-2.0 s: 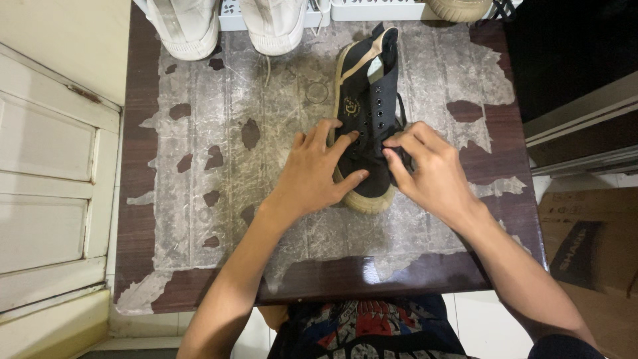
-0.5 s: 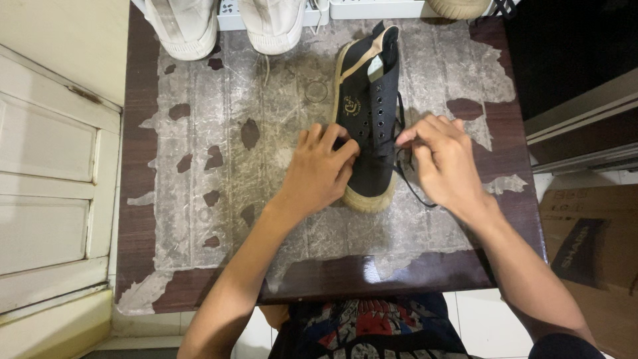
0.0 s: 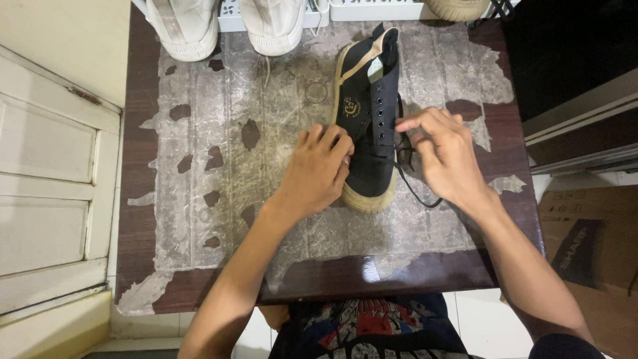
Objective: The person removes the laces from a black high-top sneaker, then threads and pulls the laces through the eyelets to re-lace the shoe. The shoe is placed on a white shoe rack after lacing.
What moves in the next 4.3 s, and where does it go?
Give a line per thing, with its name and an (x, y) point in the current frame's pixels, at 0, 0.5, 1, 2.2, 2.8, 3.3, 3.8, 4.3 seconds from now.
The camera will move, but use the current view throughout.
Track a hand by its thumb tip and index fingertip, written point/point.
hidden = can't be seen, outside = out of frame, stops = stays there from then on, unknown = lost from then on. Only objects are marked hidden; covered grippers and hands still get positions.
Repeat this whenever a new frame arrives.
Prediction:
left hand: (344, 163)/(347, 154) (338, 173)/(337, 165) (352, 154)/(347, 146) (345, 161)/(353, 151) (336, 161)/(339, 148) (330, 171)/(345, 147) (348, 155)/(353, 148) (333, 177)/(350, 149)
right hand: (427, 139)/(400, 131) (426, 146)/(393, 125) (420, 144)/(395, 129) (412, 145)/(393, 127) (410, 144)/(393, 128) stops

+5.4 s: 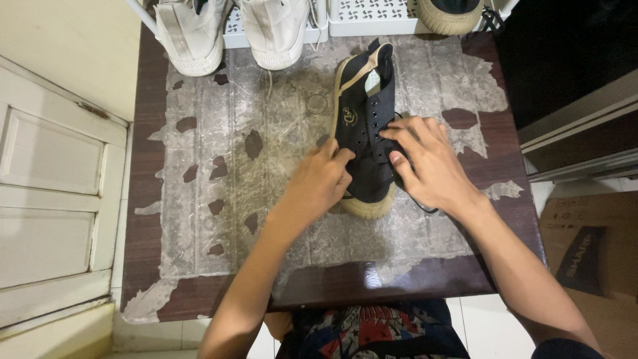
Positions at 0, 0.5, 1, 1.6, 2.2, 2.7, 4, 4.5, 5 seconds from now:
black shoelace: (375, 161) (356, 153) (354, 157) (346, 162) (331, 200) (343, 161) (347, 208) (347, 211) (352, 212)
left hand: (345, 174)/(349, 156) (323, 171)/(326, 152) (329, 163)/(331, 152) (340, 162)/(335, 157) (332, 173)/(328, 166) (344, 170)/(340, 152) (333, 181)/(349, 158) (349, 165)/(350, 160) (340, 179)/(348, 160)
right hand: (393, 154)/(385, 135) (397, 154)/(388, 132) (396, 154)/(388, 132) (366, 191)/(355, 164) (365, 195)/(352, 161) (364, 195)/(354, 162) (402, 156)/(390, 131) (400, 167)/(382, 132) (400, 167)/(382, 131)

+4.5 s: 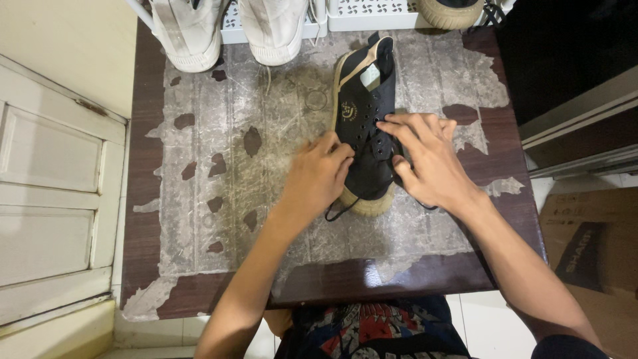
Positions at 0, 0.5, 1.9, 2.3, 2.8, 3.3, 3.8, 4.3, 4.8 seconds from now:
left hand: (350, 162)/(350, 156) (340, 176)/(348, 157) (338, 164)/(332, 159) (347, 156)/(344, 153) (340, 159)/(338, 158) (335, 167)/(334, 161) (352, 161)/(346, 149) (350, 156)/(345, 149) (341, 154)/(335, 152)
right hand: (401, 163)/(383, 128) (401, 163)/(383, 127) (380, 182)/(355, 163) (376, 181)/(358, 161) (376, 182)/(356, 162) (376, 180)/(356, 161) (375, 182)/(362, 164) (374, 181)/(358, 162) (375, 179)/(362, 159)

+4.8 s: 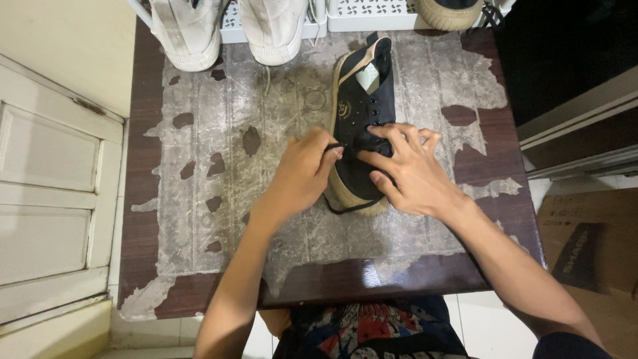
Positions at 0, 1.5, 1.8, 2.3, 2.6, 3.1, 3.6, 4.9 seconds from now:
black shoelace: (351, 208) (343, 198) (343, 198) (357, 196) stops
left hand: (340, 152)/(334, 150) (323, 162)/(318, 163) (334, 157)/(333, 150) (345, 157)/(340, 154) (343, 160)/(338, 157) (326, 169)/(319, 167) (350, 155)/(344, 146) (352, 155)/(351, 146)
right hand: (374, 177)/(361, 157) (358, 165)/(363, 160) (367, 146)/(367, 140) (368, 143)/(354, 131) (368, 146)/(357, 140) (368, 144)/(359, 137) stops

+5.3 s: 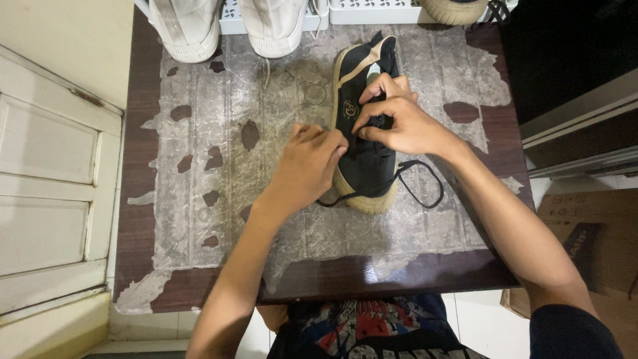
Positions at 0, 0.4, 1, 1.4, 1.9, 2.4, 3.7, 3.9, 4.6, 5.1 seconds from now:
black canvas sneaker with tan sole: (364, 123) (364, 123) (363, 122) (363, 122) (364, 122) (359, 118) (357, 122) (358, 121) (373, 105) (363, 81)
black shoelace: (359, 194) (359, 195) (359, 194) (359, 194) (359, 194) (359, 192) (359, 199) (360, 198) (369, 187) (363, 195)
left hand: (343, 150)/(341, 149) (341, 149)/(339, 146) (343, 148)/(341, 147) (334, 148)/(330, 148) (347, 152)/(343, 150) (360, 159)/(359, 153) (311, 153)/(313, 133) (304, 158)/(303, 129) (358, 182)/(343, 158) (376, 212)/(371, 189)
right hand: (361, 138)/(359, 132) (361, 139)/(359, 131) (357, 143)/(358, 134) (358, 141)/(360, 135) (358, 142)/(358, 133) (388, 132)/(388, 126) (384, 151)/(398, 156) (371, 155)/(395, 141) (407, 120)/(408, 117) (404, 114)/(407, 104)

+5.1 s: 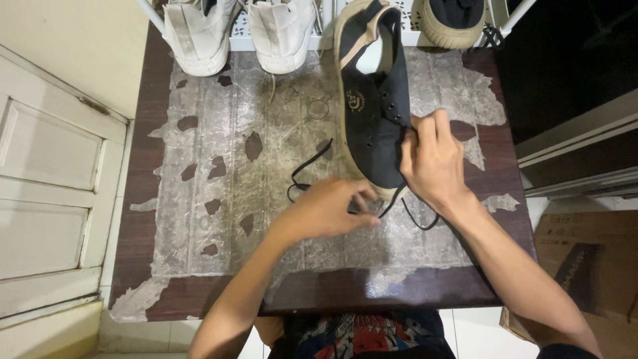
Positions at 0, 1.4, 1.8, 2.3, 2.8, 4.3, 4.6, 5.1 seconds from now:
black canvas sneaker with tan sole: (372, 100) outside outside outside outside stops
black shoelace: (383, 212) (383, 212) (383, 212) (383, 212) (383, 212) (383, 212) (364, 210) (359, 205)
left hand: (381, 226)/(376, 203) (384, 55)/(366, 23) (385, 22)/(368, 1) (383, 23)/(364, 6) (379, 46)/(365, 31) (351, 123)/(350, 98) (334, 131)/(336, 112) (335, 124)/(340, 119)
right hand: (410, 132)/(413, 122) outside outside outside (406, 7)/outside (393, 120)/(396, 120) (395, 168)/(422, 178) (388, 146)/(397, 154)

